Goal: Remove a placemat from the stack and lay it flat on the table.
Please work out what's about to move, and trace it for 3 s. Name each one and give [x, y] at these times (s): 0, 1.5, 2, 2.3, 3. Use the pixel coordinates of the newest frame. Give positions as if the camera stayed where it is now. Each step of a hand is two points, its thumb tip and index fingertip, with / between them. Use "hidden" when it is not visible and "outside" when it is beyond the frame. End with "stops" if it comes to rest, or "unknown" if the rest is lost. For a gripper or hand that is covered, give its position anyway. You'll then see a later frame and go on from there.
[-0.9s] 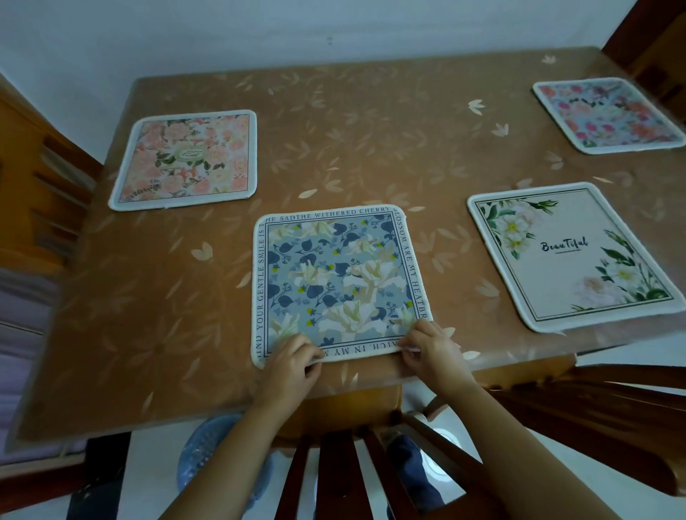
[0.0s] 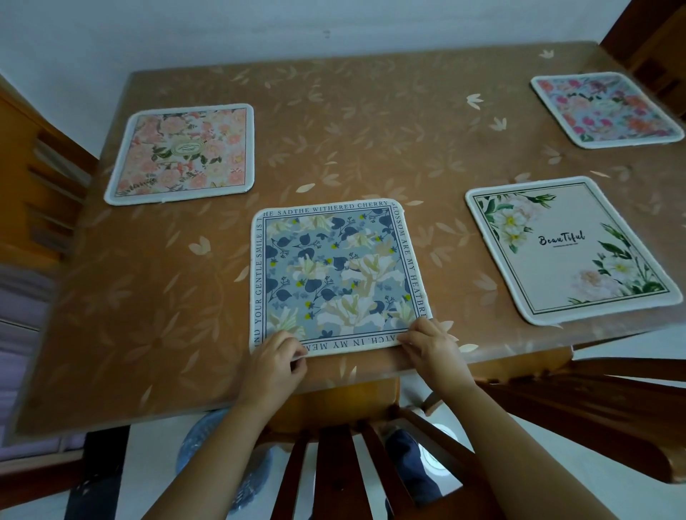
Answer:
left hand: [299, 367]/[301, 359] [329, 348]/[323, 317] [314, 302]/[305, 275] [304, 296]/[292, 270] [332, 345]/[316, 311]
right hand: [406, 349]/[402, 344] [352, 345]/[355, 308] [341, 286]/[343, 254] [373, 290]/[377, 259] [368, 332]/[373, 295]

